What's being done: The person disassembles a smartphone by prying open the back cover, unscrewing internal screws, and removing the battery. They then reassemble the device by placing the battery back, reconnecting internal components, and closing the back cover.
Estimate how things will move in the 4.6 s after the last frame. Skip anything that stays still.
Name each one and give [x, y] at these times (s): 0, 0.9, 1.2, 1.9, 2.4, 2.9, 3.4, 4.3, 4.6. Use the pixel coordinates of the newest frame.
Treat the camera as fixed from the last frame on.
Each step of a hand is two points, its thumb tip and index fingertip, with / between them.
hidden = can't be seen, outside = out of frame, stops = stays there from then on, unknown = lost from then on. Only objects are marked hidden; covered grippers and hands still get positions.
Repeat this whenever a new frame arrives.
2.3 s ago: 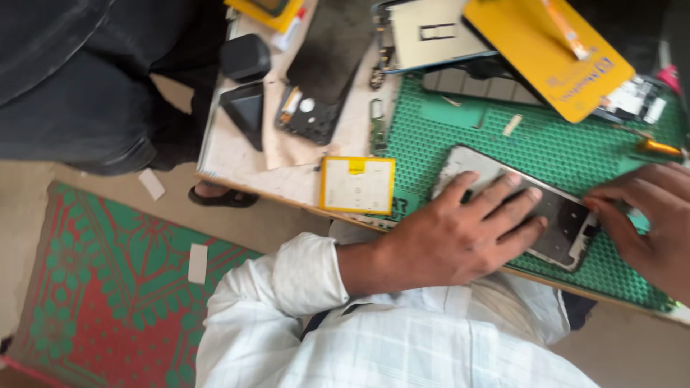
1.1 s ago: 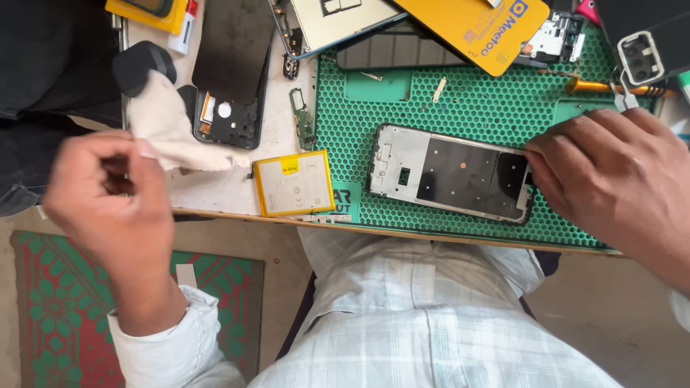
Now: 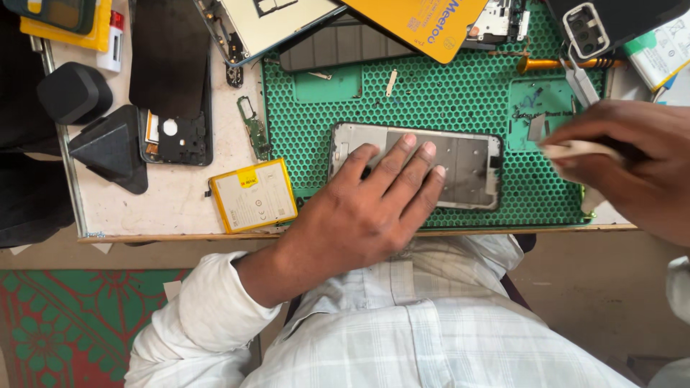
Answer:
silver and black phone frame: [416, 167] [421, 183] [424, 184] [430, 186] [431, 186] [425, 186] [426, 186] [424, 187] [413, 194]
beige cleaning cloth: [582, 154] [490, 150] [495, 153] [516, 155] [499, 154] [462, 152] [464, 154] hidden hidden
left hand: [413, 204]/[431, 170] [428, 213]/[438, 186] [432, 217]/[440, 191] [436, 219]/[446, 193] [435, 220]/[447, 192] [430, 220]/[441, 191] [432, 218]/[443, 189] [430, 217]/[440, 190] [425, 221]/[431, 202]
right hand: [564, 161]/[554, 142] [512, 157]/[504, 135] [512, 161]/[503, 139] [532, 161]/[523, 144] [517, 156]/[506, 141] [485, 157]/[477, 143] [491, 161]/[486, 147] [641, 81]/[647, 68] [643, 154]/[655, 146]

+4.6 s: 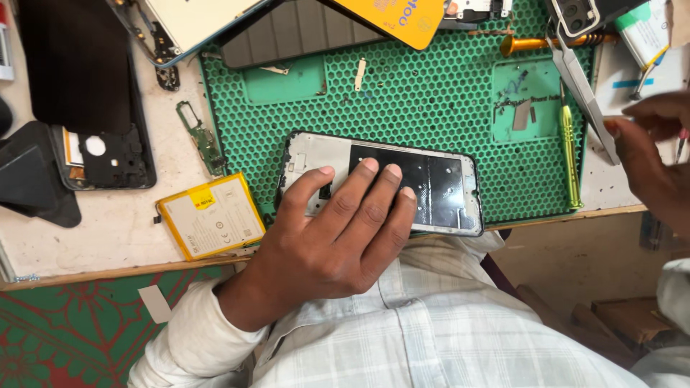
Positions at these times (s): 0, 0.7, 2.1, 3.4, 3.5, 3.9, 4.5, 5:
silver and black phone frame: [381, 183] [379, 188] [382, 190] [393, 148] stops
lime green screwdriver: [568, 149] [615, 224] [538, 201] [463, 129] [511, 141] [464, 123] [419, 120] [379, 122]
left hand: [395, 212]/[401, 191] [397, 219]/[403, 193] [400, 219]/[410, 194] [405, 179]/[413, 146] [407, 177]/[415, 147] [414, 188]/[411, 147] [401, 187]/[411, 152] [399, 185]/[407, 153]
right hand: [611, 121]/[623, 111] [562, 210]/[567, 190] [462, 170]/[487, 173] [426, 123]/[437, 109] [458, 131]/[461, 115] [415, 120]/[428, 106] [378, 120]/[385, 105] [336, 124]/[350, 105]

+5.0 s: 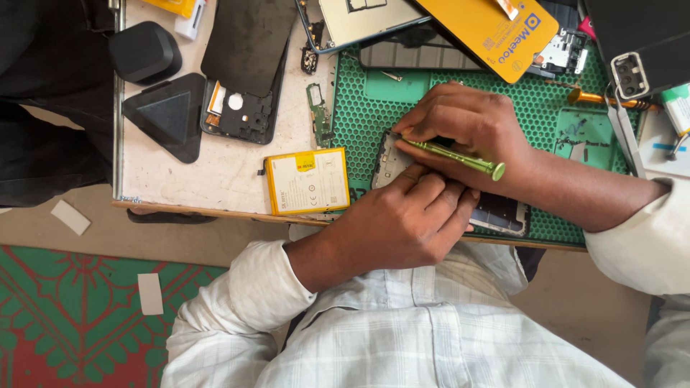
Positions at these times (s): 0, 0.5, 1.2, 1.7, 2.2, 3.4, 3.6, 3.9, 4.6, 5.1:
silver and black phone frame: [451, 183] [453, 186] [434, 219] [430, 220] [430, 219] [430, 221] [429, 221] [431, 220] stops
lime green screwdriver: [447, 154] [453, 150] [562, 217] [518, 180] [513, 185] [564, 179] [531, 183] [500, 164] [533, 207] [506, 177]
left hand: [449, 213]/[463, 186] [457, 217]/[471, 188] [427, 244]/[413, 244] [420, 250]/[405, 251] [419, 250]/[404, 248] [420, 248]/[412, 246] [417, 250]/[409, 249] [421, 254]/[413, 250] [425, 247]/[414, 244] [423, 246]/[413, 246]
right hand: [404, 151]/[422, 137] [404, 160]/[420, 142] [522, 196]/[532, 184] [481, 176]/[494, 155] [488, 163]/[484, 154] [543, 168]/[546, 150] [481, 174]/[494, 151] [457, 158]/[461, 142] [512, 178]/[515, 155] [608, 160]/[629, 131]

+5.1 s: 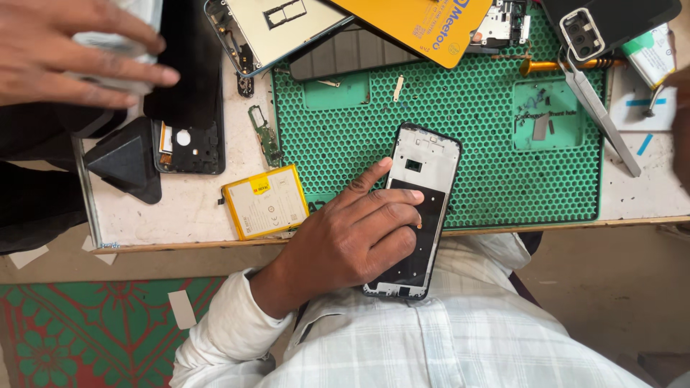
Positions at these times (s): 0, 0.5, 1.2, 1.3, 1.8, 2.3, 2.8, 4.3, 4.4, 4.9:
lime green screwdriver: [484, 156] [453, 130] [437, 165] [440, 166] [569, 167] [570, 63] [651, 182] [442, 168] [433, 168] [527, 209]
right hand: [600, 116]/[618, 82] [413, 136]/[415, 113] [436, 136]/[425, 112] [441, 138]/[429, 112] [476, 149]/[478, 134] [489, 54]/[474, 77] [548, 176]/[556, 164] [435, 147]/[435, 132] [438, 146]/[432, 132] [498, 184]/[502, 164]

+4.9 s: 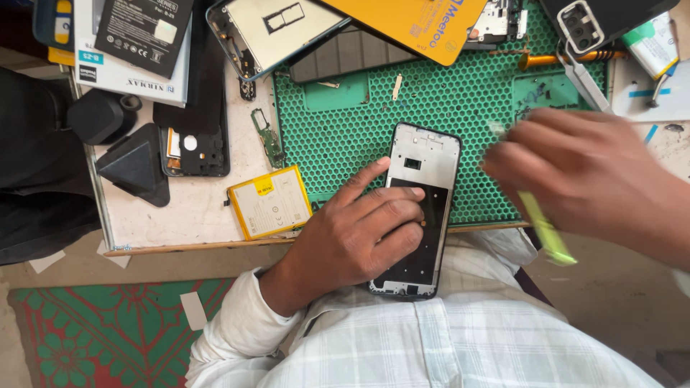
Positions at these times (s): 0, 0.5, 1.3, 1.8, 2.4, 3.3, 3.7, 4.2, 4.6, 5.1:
silver and black phone frame: [415, 211] [415, 215] [423, 219] [423, 218] [421, 217] [419, 217] [419, 217] [427, 218] [426, 218] [421, 218]
lime green screwdriver: [533, 205] [593, 221] [515, 202] [524, 197] [533, 191] [494, 165] [481, 168] [530, 181] [536, 186] [513, 181]
left hand: [414, 238]/[410, 234] [412, 240]/[420, 232] [426, 243]/[437, 225] [422, 242]/[436, 225] [415, 241]/[436, 220] [407, 239]/[436, 219] [412, 236]/[438, 216] [417, 240]/[440, 218] [418, 242]/[439, 219] [411, 242]/[433, 218]
right hand: [502, 180]/[505, 160] [559, 185]/[533, 163] [481, 183]/[492, 169] [487, 180]/[499, 163] [487, 177]/[501, 156] [462, 161]/[461, 146] [449, 163]/[445, 146] [473, 170]/[473, 154] [480, 171]/[479, 156] [462, 171]/[454, 149]

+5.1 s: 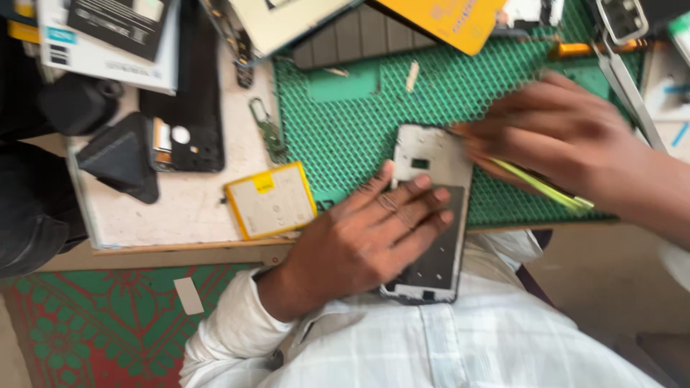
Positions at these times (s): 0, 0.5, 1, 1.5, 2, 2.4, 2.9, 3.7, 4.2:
silver and black phone frame: [427, 212] [428, 209] [433, 210] [433, 210] [436, 207] [442, 205] stops
lime green screwdriver: [528, 176] [486, 157] [494, 159] [485, 154] [519, 153] [532, 150] [486, 150] [505, 143] [535, 157]
left hand: [416, 237]/[440, 212] [417, 234]/[443, 207] [424, 233]/[449, 208] [426, 233]/[450, 208] [429, 226]/[450, 204] [433, 224]/[452, 201] [437, 223]/[456, 199] [428, 221]/[449, 196] [430, 222]/[448, 199]
right hand: [472, 164]/[466, 140] [447, 150]/[449, 132] [448, 147]/[457, 134] [434, 150]/[447, 137] [464, 140]/[467, 128] [470, 137]/[467, 120] [456, 151]/[455, 134] [450, 137]/[462, 121] [488, 142]/[500, 123]

